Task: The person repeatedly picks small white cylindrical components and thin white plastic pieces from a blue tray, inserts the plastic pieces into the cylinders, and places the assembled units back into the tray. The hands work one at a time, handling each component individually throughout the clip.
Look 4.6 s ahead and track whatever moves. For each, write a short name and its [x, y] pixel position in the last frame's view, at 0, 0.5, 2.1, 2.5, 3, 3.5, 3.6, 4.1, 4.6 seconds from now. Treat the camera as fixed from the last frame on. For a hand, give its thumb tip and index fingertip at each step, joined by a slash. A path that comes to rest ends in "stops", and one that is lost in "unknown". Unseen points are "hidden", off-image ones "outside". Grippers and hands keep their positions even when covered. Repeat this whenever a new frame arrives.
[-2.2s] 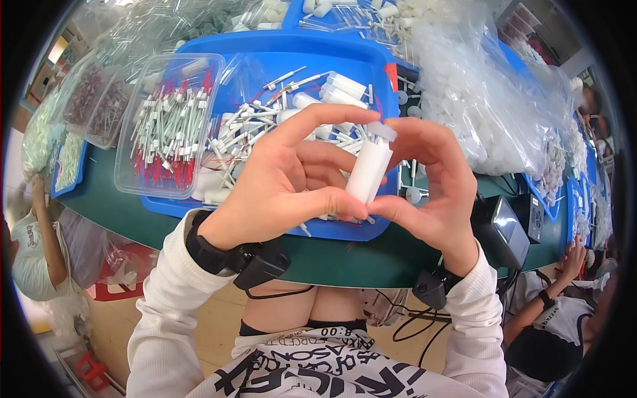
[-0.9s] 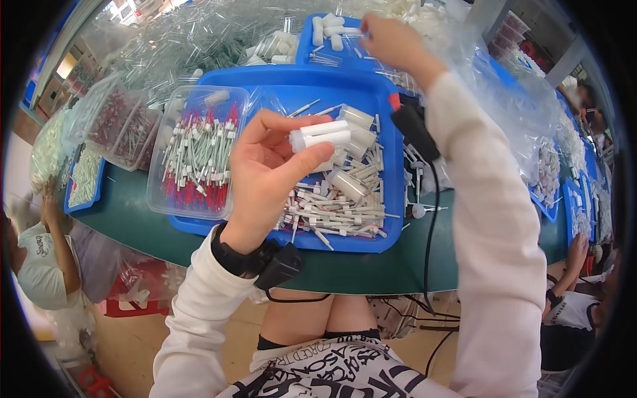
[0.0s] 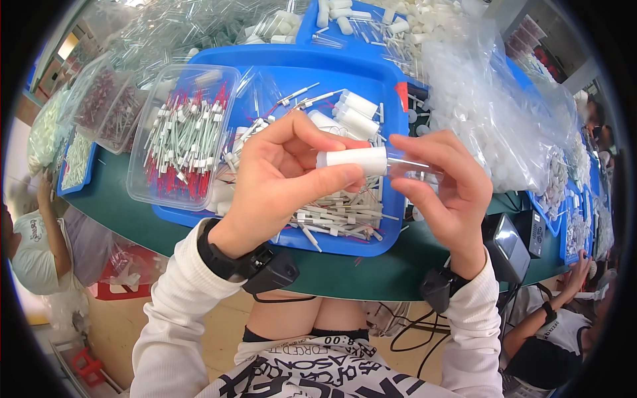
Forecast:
white cylinder with wired cap: [353, 162] [349, 176] [386, 175] [392, 179] [392, 185] [395, 179] [398, 179] [402, 193] [393, 190]
clear tube: [414, 166] [394, 178] [392, 176] [395, 180] [397, 186] [401, 180] [403, 180] [405, 194] [397, 191]
left hand: [345, 171]/[328, 153] [347, 185]/[355, 163] [344, 186]/[361, 159] [353, 185]/[365, 152] [351, 200]/[362, 170] [360, 195]/[365, 158] [358, 199]/[362, 162] [355, 202]/[369, 183] [356, 198]/[364, 167]
right hand: [397, 182]/[398, 142] [392, 193]/[392, 159] [386, 189]/[387, 160] [393, 189]/[395, 167] [393, 194]/[399, 170] [389, 197]/[396, 157] [391, 196]/[397, 160] [391, 204]/[399, 172] [393, 197]/[391, 182]

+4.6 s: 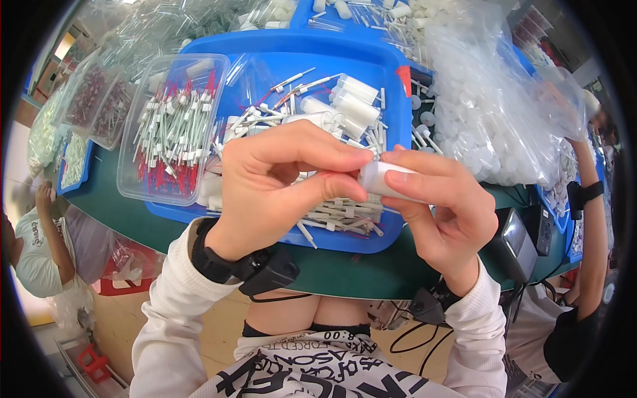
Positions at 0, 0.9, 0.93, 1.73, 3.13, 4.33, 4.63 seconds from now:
white cylinder with wired cap: [395, 182] [432, 177] [435, 178] [442, 180] [430, 176] [461, 189] [461, 189]
clear tube: [399, 183] [431, 181] [434, 182] [439, 184] [429, 178] [459, 192] [459, 192]
left hand: [353, 191]/[362, 157] [358, 173]/[373, 144] [356, 171]/[370, 141] [351, 162]/[363, 148] stops
right hand: [394, 190]/[392, 173] [454, 143]/[427, 206] [460, 143]/[435, 207] [469, 136]/[435, 185] [454, 145]/[428, 182] [482, 152]/[458, 183] [481, 156]/[450, 184]

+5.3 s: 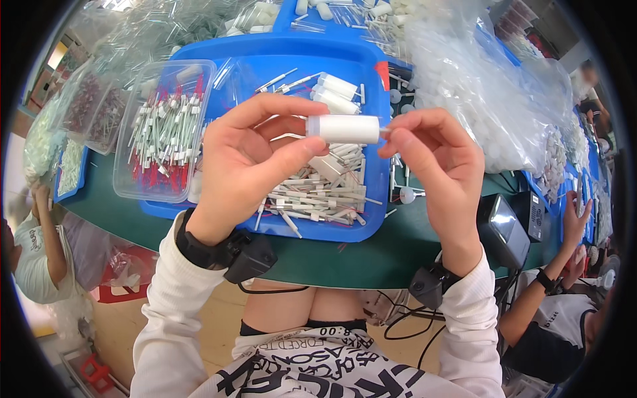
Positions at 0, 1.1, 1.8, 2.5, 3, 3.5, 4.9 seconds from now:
white cylinder with wired cap: [344, 129] [339, 144] stops
clear tube: [349, 129] [342, 144] stops
wired cap with thin white stem: hidden [406, 133] [270, 79] [235, 67] [251, 70] [294, 103] [320, 128]
white foam cylinder: hidden hidden hidden hidden [373, 72] [371, 156] [401, 120]
white foam cylinder: hidden hidden hidden hidden [389, 90] [345, 162] [351, 161]
left hand: [309, 148]/[319, 110] [299, 130]/[299, 86] [267, 97]/[264, 71] [234, 83]/[227, 63] [249, 85]/[245, 65] [284, 111]/[290, 93] [311, 154]/[317, 123]
right hand: [401, 137]/[398, 121] [430, 141]/[432, 139] [333, 2]/outside [352, 2]/[348, 6] [410, 66]/[390, 56] [371, 152]/[359, 141] [407, 144]/[408, 116]

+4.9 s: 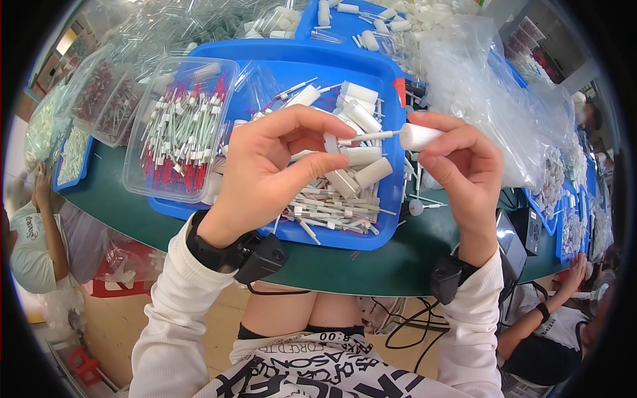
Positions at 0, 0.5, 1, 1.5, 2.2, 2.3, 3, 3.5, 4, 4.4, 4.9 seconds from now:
wired cap with thin white stem: [348, 140] [347, 144] [347, 140] [350, 151] [348, 153] [352, 155] [310, 119] [306, 129] [312, 137] [320, 145] [351, 147]
white foam cylinder: [422, 138] [412, 153] [416, 143] [399, 159] [378, 158] [380, 158] [339, 115] [341, 125] [344, 134] [350, 147] [381, 152]
clear tube: hidden hidden hidden hidden hidden hidden hidden [421, 123] [407, 139] [378, 149] [385, 153]
left hand: [337, 165]/[345, 135] [341, 161]/[343, 132] [335, 156]/[325, 113] [339, 166]/[332, 123] [341, 170]/[337, 137] [344, 170]/[340, 137] [328, 130]/[319, 103] [335, 143]/[328, 109] [336, 146]/[336, 124] [338, 155]/[341, 127] [340, 164]/[344, 134]
right hand: [426, 161]/[429, 135] [414, 169]/[416, 146] [414, 165]/[417, 125] [396, 172]/[402, 137] [395, 175]/[399, 153] [394, 173]/[398, 154] [404, 53]/[406, 42] [425, 131]/[421, 109] [402, 158]/[410, 124] [391, 168]/[393, 138] [389, 167]/[392, 132]

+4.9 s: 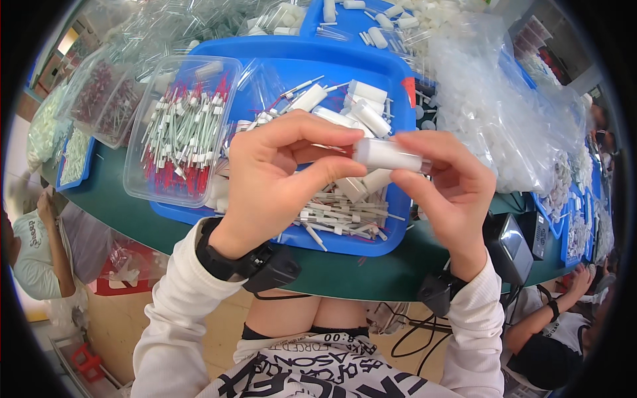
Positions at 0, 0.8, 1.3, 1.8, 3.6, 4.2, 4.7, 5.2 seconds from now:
wired cap with thin white stem: [361, 151] [365, 156] [365, 166] [367, 168] [466, 167] [462, 165] [453, 160] [457, 169]
white foam cylinder: [393, 157] [397, 162] [395, 169] [400, 175] [457, 187] [448, 186] [445, 177] [451, 182]
clear tube: [397, 158] [400, 163] [399, 170] [403, 176] [457, 187] [447, 188] [445, 178] [451, 182]
left hand: [350, 169]/[354, 138] [350, 175]/[360, 147] [347, 183]/[356, 152] [351, 186]/[362, 153] [345, 141]/[339, 86] [330, 138]/[340, 95] [331, 139]/[341, 97] unknown
right hand: [401, 172]/[404, 136] [394, 174]/[403, 144] [395, 180]/[402, 159] [387, 189]/[398, 155] [488, 150]/[455, 197] [470, 137]/[446, 185] [465, 135]/[450, 188] [465, 148]/[456, 193]

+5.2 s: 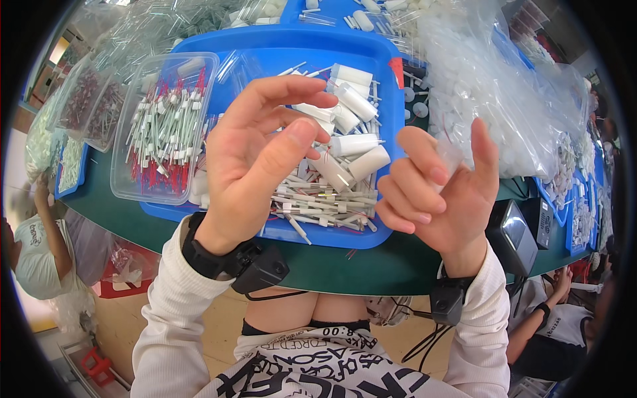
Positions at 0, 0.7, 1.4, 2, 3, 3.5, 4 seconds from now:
wired cap with thin white stem: [449, 151] [433, 143] [459, 151] [380, 180] [325, 125] [336, 118] [365, 138]
white foam cylinder: [443, 165] [428, 164] [452, 168] [395, 187] [352, 141] [348, 142] [365, 148]
clear tube: [443, 165] [428, 166] [452, 169] [397, 188] [354, 142] [350, 144] [365, 149]
right hand: [458, 127]/[449, 177] [458, 106]/[424, 158] [459, 133]/[456, 189] [383, 178]/[387, 144] [387, 161]/[375, 153] [380, 169]/[362, 167] [369, 173]/[381, 139]

